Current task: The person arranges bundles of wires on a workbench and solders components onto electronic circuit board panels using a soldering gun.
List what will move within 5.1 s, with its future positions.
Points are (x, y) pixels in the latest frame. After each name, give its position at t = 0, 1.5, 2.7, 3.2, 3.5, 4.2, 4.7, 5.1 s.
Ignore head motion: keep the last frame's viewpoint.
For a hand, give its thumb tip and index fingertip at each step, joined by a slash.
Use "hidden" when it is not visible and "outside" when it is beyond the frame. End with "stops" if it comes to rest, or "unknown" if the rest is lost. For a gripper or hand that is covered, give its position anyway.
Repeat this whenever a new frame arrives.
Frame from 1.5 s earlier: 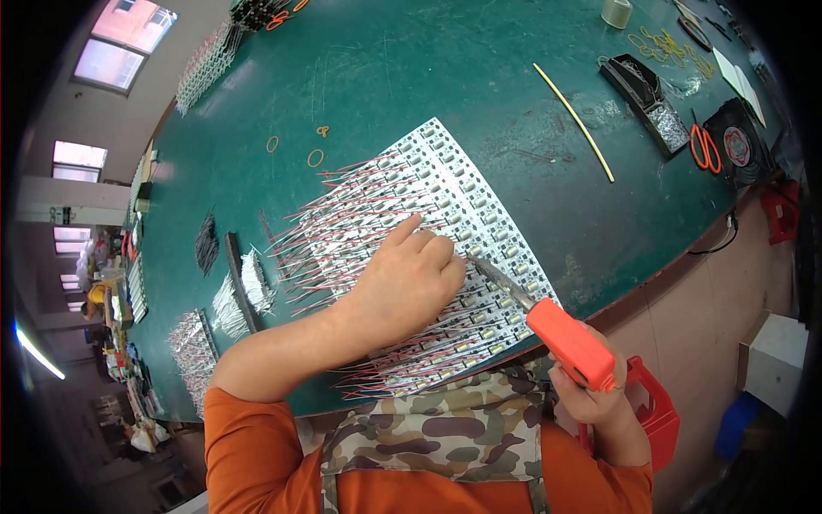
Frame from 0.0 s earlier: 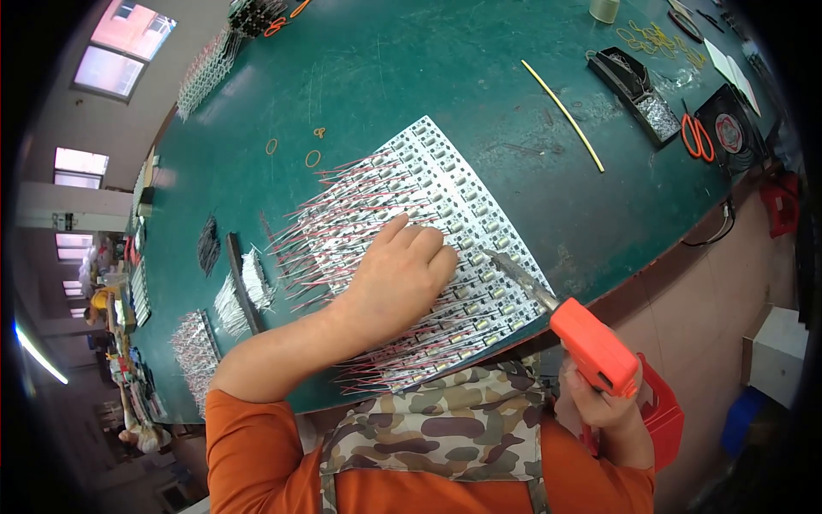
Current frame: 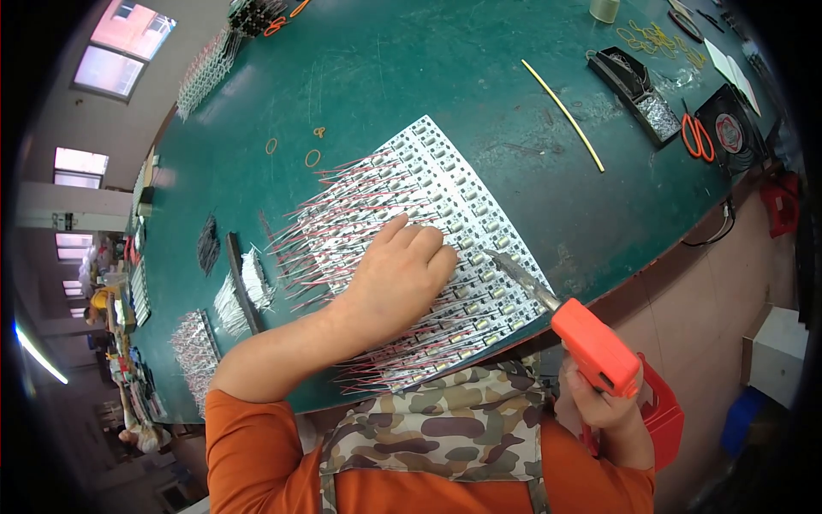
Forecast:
orange soldering gun: (590, 342) (573, 348) (584, 364) (578, 361) (579, 362) (607, 363) (667, 327) (645, 308)
left hand: (436, 271)/(447, 258) (450, 286)/(460, 276) (451, 298)/(467, 287) (455, 299)/(468, 287) (454, 298)/(468, 286) (438, 307)/(455, 294) (212, 319)/(211, 313) (213, 306)/(212, 302)
right hand: (569, 378)/(589, 332) (565, 373)/(567, 357) (567, 393)/(586, 354) (563, 394)/(581, 354) (563, 393)/(581, 352) (578, 397)/(592, 363) (648, 365)/(639, 311) (635, 338)/(619, 304)

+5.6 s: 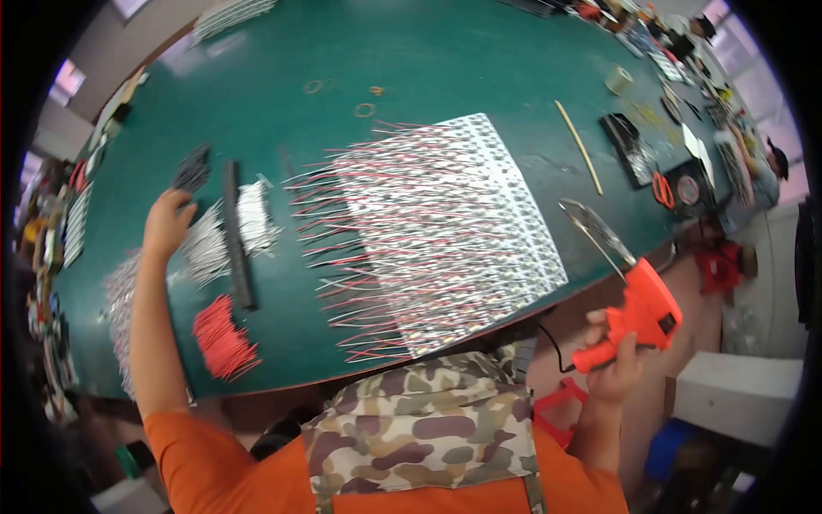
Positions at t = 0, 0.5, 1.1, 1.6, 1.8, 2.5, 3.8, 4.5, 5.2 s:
orange soldering gun: (645, 305) (647, 304) (646, 293) (641, 295) (639, 296) (637, 295) (646, 311) (621, 351) (584, 353)
small bunch of red wires: hidden hidden hidden (217, 307) (218, 302) (210, 297) (255, 253) (517, 279) (511, 275)
left hand: (192, 205)/(189, 197) (187, 214)/(184, 206) (195, 292)/(194, 286) (210, 310)/(209, 308) (208, 313)/(212, 305) (200, 303)/(201, 300) (257, 258)/(258, 252) (498, 289)/(508, 278) (492, 287)/(501, 277)
right hand: (635, 334)/(622, 305) (637, 329)/(620, 303) (640, 315)/(620, 293) (635, 317)/(614, 296) (633, 318)/(614, 297) (631, 317)/(612, 294) (634, 338)/(615, 316) (597, 385)/(602, 352) (565, 385)/(583, 349)

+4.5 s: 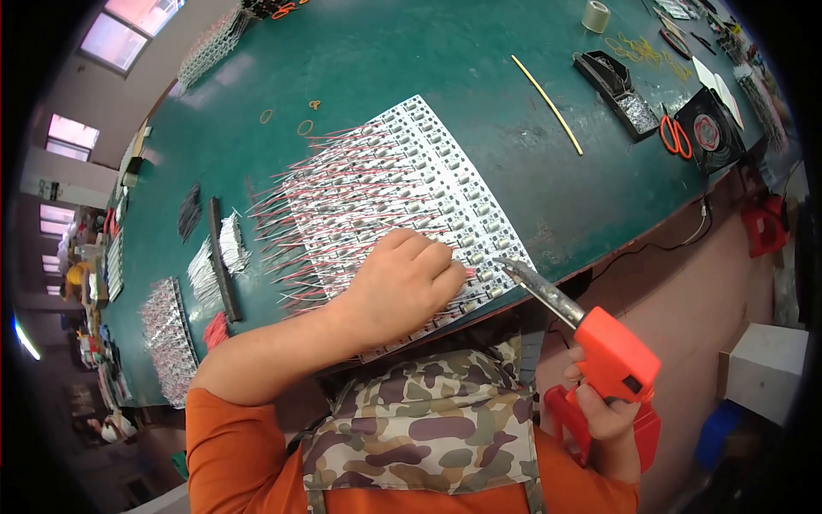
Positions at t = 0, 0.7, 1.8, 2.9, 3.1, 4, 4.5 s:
orange soldering gun: (613, 350) (571, 350) (583, 357) (578, 368) (578, 368) (587, 374) (587, 382)
small bunch of red wires: (467, 272) (462, 268) (462, 269) (471, 282) (472, 283) (474, 282) (481, 297)
left hand: (446, 286)/(456, 273) (442, 284)/(450, 272) (444, 283)/(449, 273) (453, 301)/(463, 288) (454, 300)/(463, 287) (455, 297)/(460, 289) (461, 315)/(472, 303)
right hand: (580, 392)/(588, 351) (549, 388)/(566, 347) (558, 392)/(570, 356) (554, 401)/(574, 359) (554, 401)/(576, 359) (562, 401)/(576, 371) (563, 407)/(568, 391)

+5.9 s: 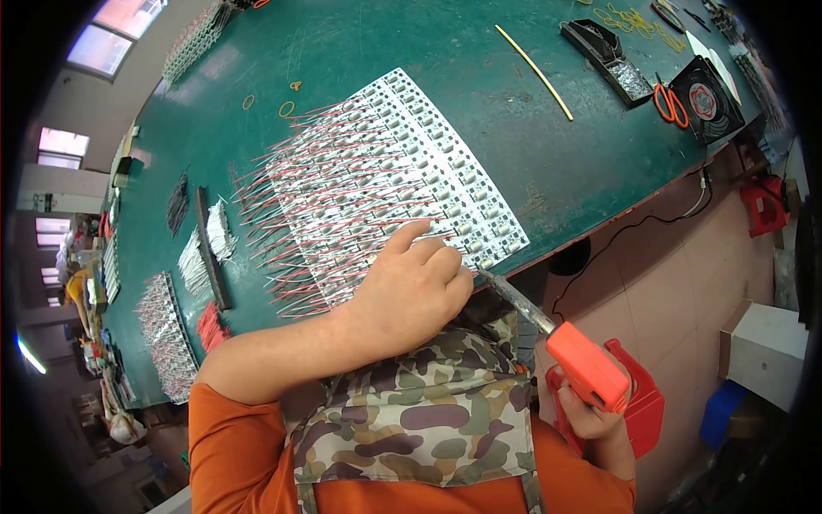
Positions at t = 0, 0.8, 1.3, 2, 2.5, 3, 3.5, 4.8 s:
orange soldering gun: (583, 361) (605, 350) (625, 294) (605, 280) (621, 246) (614, 205) (572, 155) (572, 176)
small bunch of red wires: (473, 272) (440, 265) (186, 310) hidden hidden hidden hidden hidden
left hand: (453, 291)/(463, 276) (415, 283)/(427, 273) (187, 311)/(183, 314) (239, 340)/(219, 313) (245, 356)/(220, 316) (225, 314)/(200, 273) (397, 168)/(376, 106) (370, 194)/(346, 134)
right hand: (560, 391)/(574, 362) (576, 382)/(580, 360) (596, 329)/(608, 286) (576, 320)/(597, 267) (591, 288)/(607, 237) (595, 241)/(597, 196) (563, 180)/(555, 148) (560, 202)/(558, 165)

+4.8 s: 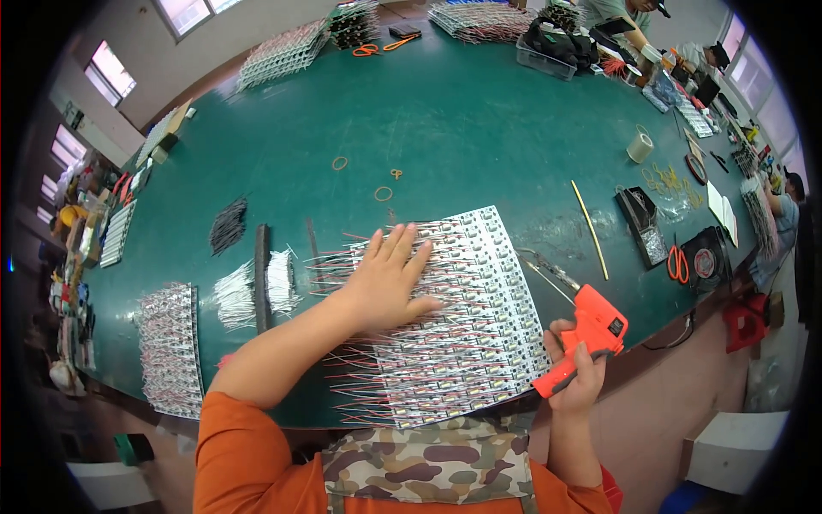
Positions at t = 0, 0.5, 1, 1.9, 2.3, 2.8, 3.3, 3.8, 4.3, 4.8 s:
orange soldering gun: (595, 324) (625, 293) (622, 282) (614, 279) (622, 285) stops
small bunch of black wires: hidden hidden hidden hidden hidden (236, 216) (241, 211) (241, 212) (242, 210) (242, 200)
left hand: (437, 300)/(427, 238) (262, 276)/(252, 239) (251, 265)/(253, 248) (233, 373)/(233, 364) (231, 357)/(230, 351) (224, 229)/(225, 218) (231, 229)/(235, 225) (233, 226)/(232, 223) (224, 219)/(227, 217) (239, 203)/(237, 200)
right hand: (583, 343)/(585, 312) (630, 313)/(601, 302) (628, 301)/(601, 289) (623, 302)/(592, 292) (625, 302)/(598, 292) (626, 299)/(601, 289) (627, 300)/(603, 287) (626, 300)/(600, 289) stops

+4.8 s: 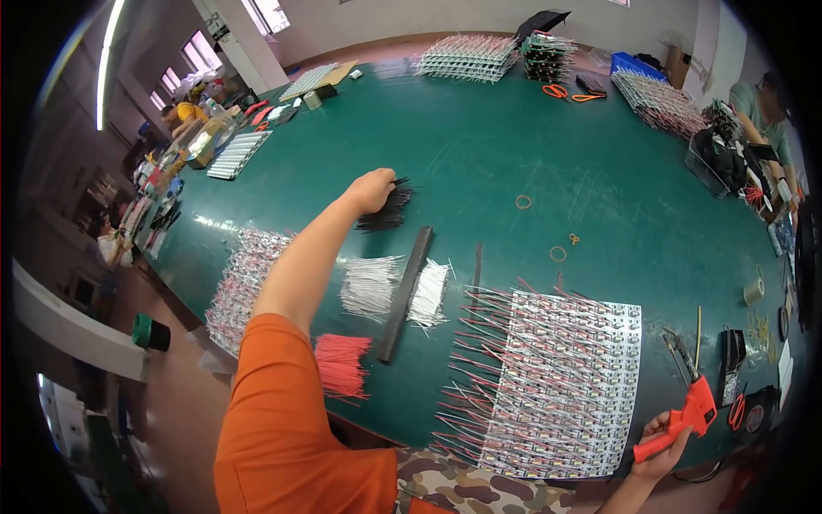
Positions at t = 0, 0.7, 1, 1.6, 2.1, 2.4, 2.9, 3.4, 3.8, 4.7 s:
orange soldering gun: (695, 409) (695, 406) (695, 407) (692, 404) (692, 404) (692, 405) (692, 409) (689, 406) (691, 392) (677, 380)
small bunch of black wires: (398, 184) (393, 195) (400, 178) (456, 244) (497, 220) (523, 205) (516, 221) (607, 285) (611, 294) (617, 306)
left hand: (394, 185)/(392, 181) (389, 195)/(388, 192) (394, 180)/(394, 178) (442, 240)/(446, 237) (457, 234)/(455, 231) (516, 219)/(510, 218) (520, 226)/(523, 226) (587, 276)/(599, 275) (589, 282)/(601, 283) (597, 307)/(609, 301)
right hand: (691, 426)/(676, 411) (691, 424)/(676, 408) (690, 425)/(675, 409) (689, 423)/(675, 405) (689, 424)/(672, 408) (687, 425)/(670, 409) (686, 427)/(671, 410) (675, 426)/(668, 408) (681, 414)/(680, 386) (657, 406)/(668, 380)

